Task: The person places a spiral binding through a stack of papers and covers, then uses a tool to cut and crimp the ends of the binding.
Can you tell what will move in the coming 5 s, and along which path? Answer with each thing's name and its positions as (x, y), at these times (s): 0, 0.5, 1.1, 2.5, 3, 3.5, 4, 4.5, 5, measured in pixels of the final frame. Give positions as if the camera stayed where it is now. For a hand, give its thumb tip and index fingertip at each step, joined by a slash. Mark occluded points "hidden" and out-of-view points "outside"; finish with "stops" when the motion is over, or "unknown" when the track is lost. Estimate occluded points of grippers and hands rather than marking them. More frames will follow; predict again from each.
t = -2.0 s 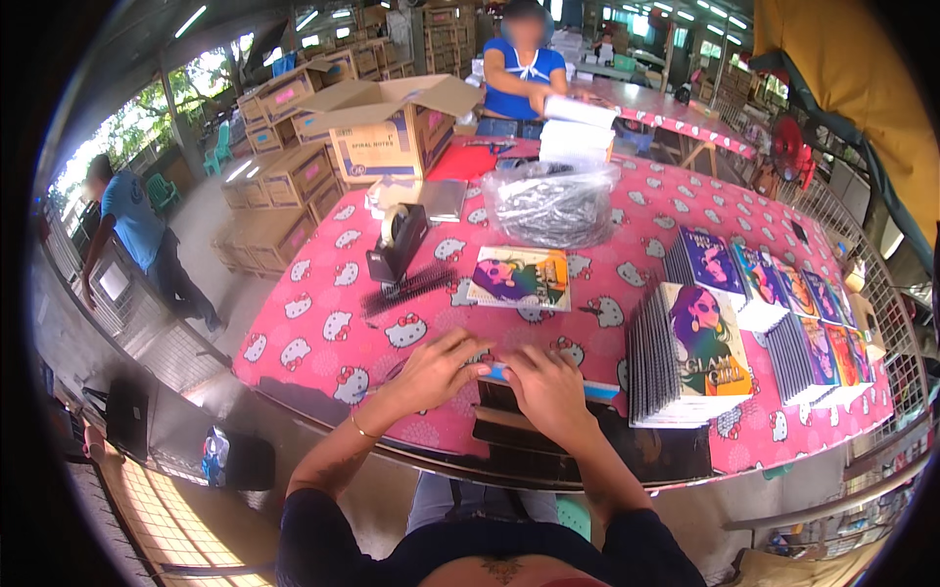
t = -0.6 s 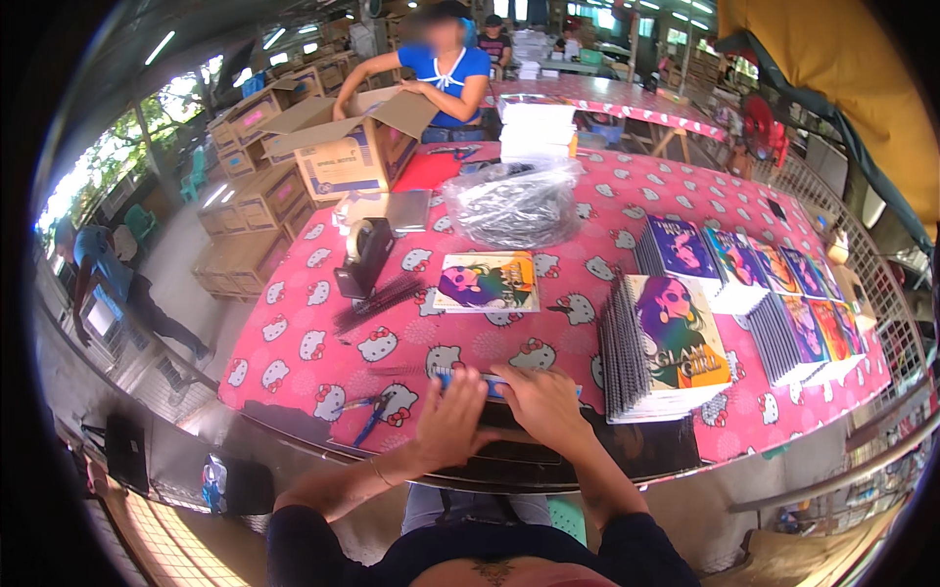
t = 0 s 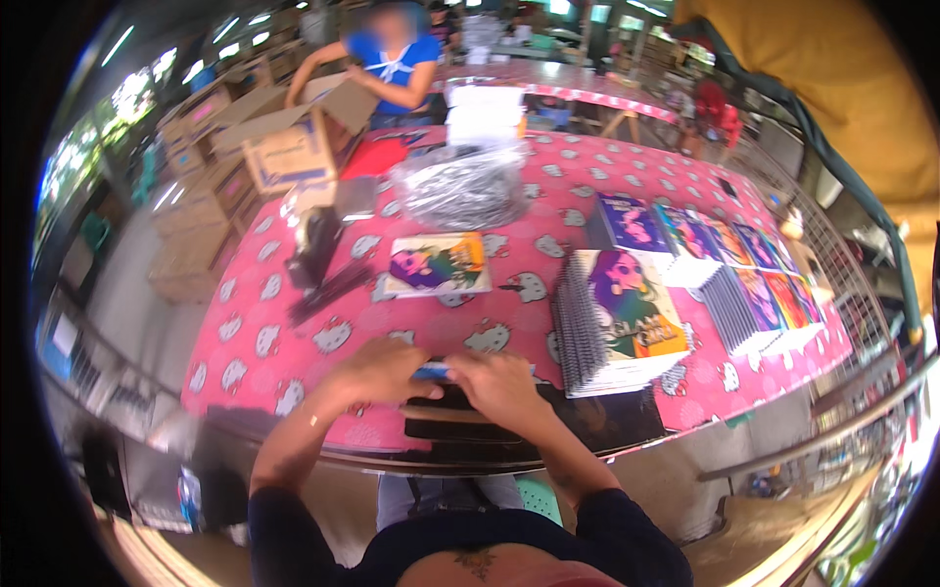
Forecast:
notebook with illustrated front and blue back: (448, 374) (450, 366) (451, 370) (445, 364) (459, 359) (457, 368) (483, 369) (467, 359) (457, 355)
black spiral binding coil: (369, 351) (361, 349) (396, 358) (414, 351) (434, 346) (436, 364) (431, 355) (438, 351) (437, 346)
left hand: (435, 387)/(421, 371) (431, 363)/(422, 354) (439, 371)/(433, 358) (469, 435)/(467, 389) (490, 425)/(488, 374) (503, 414)/(485, 356) (483, 380)/(491, 354) (496, 376)/(499, 332) (509, 405)/(496, 343)
right hand: (454, 377)/(454, 369) (454, 372)/(453, 362) (459, 371)/(459, 363) (480, 375)/(471, 345) (498, 375)/(516, 337) (499, 389)/(492, 372) (500, 386)/(498, 372) (502, 384)/(505, 364) (508, 386)/(508, 364)

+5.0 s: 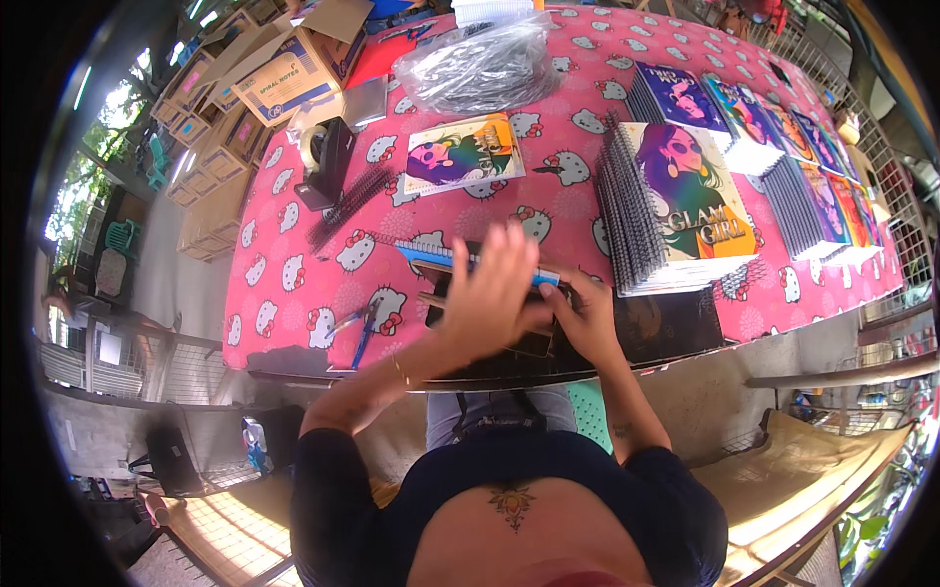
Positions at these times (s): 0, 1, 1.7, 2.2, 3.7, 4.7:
notebook with illustrated front and blue back: (473, 264) (476, 265) (757, 106) (708, 199) (692, 185) (692, 185)
notebook with illustrated front and blue back: (463, 153) (463, 153) (463, 153) (463, 153) (571, 217) (532, 253)
black spiral binding coil: (458, 251) (467, 254) (678, 95) (657, 217) hidden hidden
left hand: (547, 312)/(527, 240) (530, 277)/(525, 264) (713, 58)/(696, 18) (711, 176)/(705, 127) (543, 236)/(552, 214) (370, 206)/(365, 195)
right hand: (545, 289)/(543, 263) (551, 275)/(561, 268) (720, 232)/(771, 200) (699, 242)/(749, 206) (586, 272)/(594, 257) (564, 272)/(572, 247)

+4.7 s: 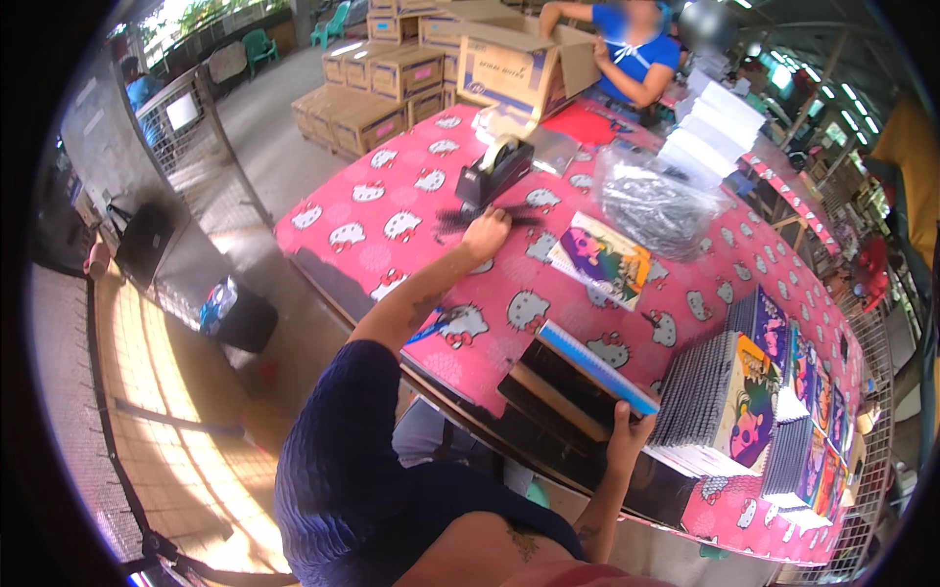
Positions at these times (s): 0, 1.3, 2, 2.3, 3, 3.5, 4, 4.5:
black spiral binding coil: (489, 222) (479, 304) (491, 298) (493, 293) (495, 289) (508, 298) (528, 317) (547, 319)
left hand: (501, 233)/(505, 221) (529, 321)/(535, 308) (525, 304)/(513, 312) (532, 305)/(519, 309) (549, 329)/(550, 289) (539, 366)/(542, 309) (543, 373)/(562, 316) (563, 387)/(587, 344)
right hand: (621, 403)/(636, 390) (557, 329)/(560, 313) (553, 327)/(558, 322) (553, 329)/(558, 323) (567, 337)/(567, 327) (580, 353)/(581, 335) (596, 372)/(597, 350) (601, 375)/(603, 353)

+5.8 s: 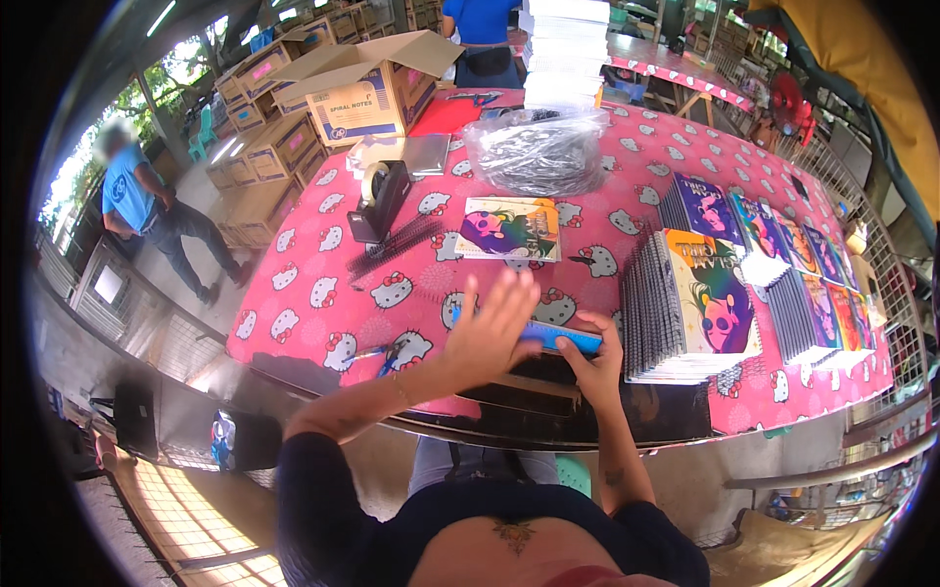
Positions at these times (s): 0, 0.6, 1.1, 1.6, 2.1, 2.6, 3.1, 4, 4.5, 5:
notebook with illustrated front and blue back: (529, 332) (515, 334) (506, 324) (508, 325) (507, 325) (738, 256) (708, 290) stops
notebook with illustrated front and blue back: (508, 227) (508, 227) (508, 227) (508, 227) (508, 227) (508, 227) (513, 227) (536, 322) (535, 338) (539, 336)
black spiral binding coil: (499, 314) (496, 320) (490, 313) (494, 314) (493, 319) (672, 251) (660, 289) hidden hidden hidden
black spiral binding coil: hidden hidden hidden hidden hidden hidden hidden hidden (393, 250) (426, 305)
left hand: (534, 346)/(524, 285) (540, 381)/(545, 326) (550, 385)/(552, 329) (557, 339)/(558, 325) (543, 346)/(554, 326) (670, 284)/(697, 284) (534, 249)/(548, 237) (541, 334)/(568, 310) (417, 250)/(410, 237) (446, 296)/(447, 284)
right hand: (559, 343)/(578, 316) (562, 348)/(569, 325) (552, 352)/(548, 334) (573, 350)/(571, 331) (569, 342)/(577, 338) (740, 354)/(759, 334) (782, 395)/(797, 377) (566, 361)/(584, 330) (565, 351)/(581, 330) (481, 332)/(484, 317)

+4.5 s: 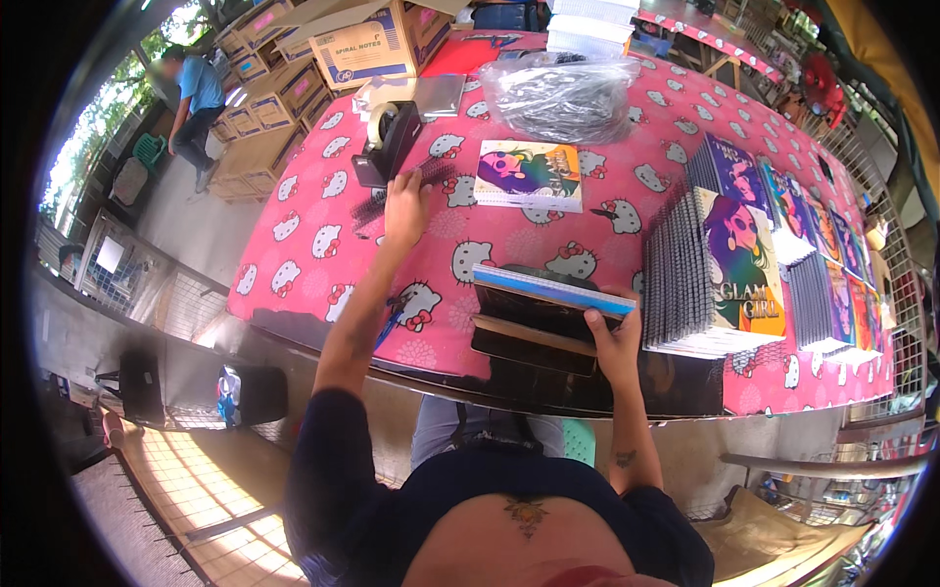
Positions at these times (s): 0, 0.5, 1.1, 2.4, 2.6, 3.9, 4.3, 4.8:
black spiral binding coil: (405, 191) (440, 253) (438, 264) (441, 266) (447, 264) (478, 264) (496, 270) (487, 264)
left hand: (431, 191)/(424, 177) (463, 244)/(464, 230) (472, 263)/(469, 258) (496, 279)/(501, 268) (492, 285)/(500, 261) (539, 319)/(536, 262) (555, 316)/(557, 268) (561, 328)/(563, 264)
right hand: (587, 310)/(605, 289) (499, 285)/(503, 269) (505, 275)/(510, 266) (525, 284)/(528, 277) (525, 285)/(527, 279) (553, 297)/(551, 272) (595, 311)/(609, 280) (580, 297)/(602, 274)

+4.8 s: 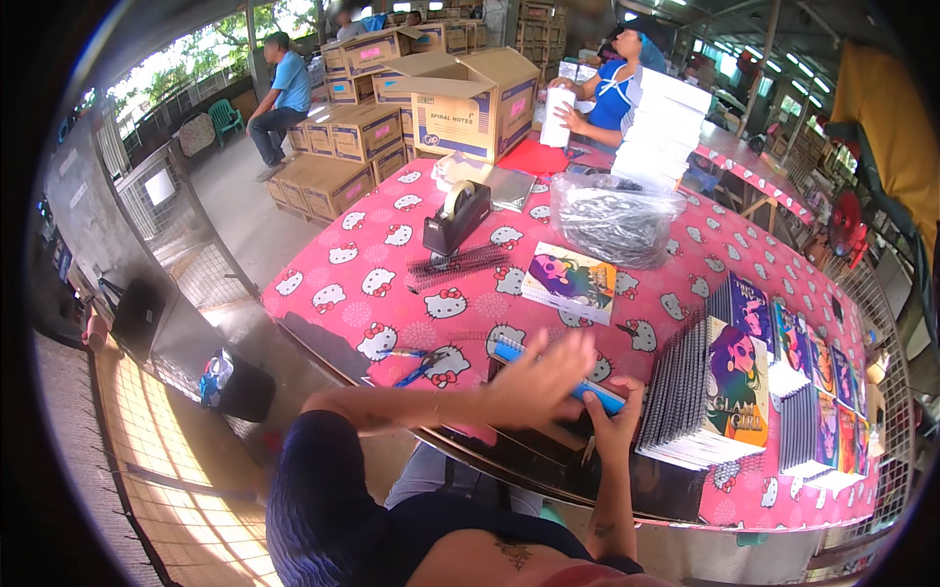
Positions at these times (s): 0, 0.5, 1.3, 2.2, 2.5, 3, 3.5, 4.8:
notebook with illustrated front and blue back: (561, 376) (549, 367) (550, 364) (548, 363) (548, 364) (543, 360) (566, 366) (739, 384)
black spiral binding coil: (521, 346) (525, 341) (538, 346) (541, 349) (541, 349) (537, 346) (566, 346) (701, 380)
left hand: (569, 415)/(585, 361) (575, 425)/(593, 371) (590, 418)/(604, 381) (588, 403)/(590, 389) (590, 403)/(591, 388) (582, 395)/(593, 377) (551, 352)/(564, 342) (563, 302)/(572, 288)
right hand: (592, 393)/(616, 376) (588, 401)/(585, 386) (605, 403)/(609, 391) (611, 402)/(607, 398) (611, 403)/(613, 400) (604, 398)/(609, 389) (731, 449)/(755, 437) (676, 412)/(703, 388)

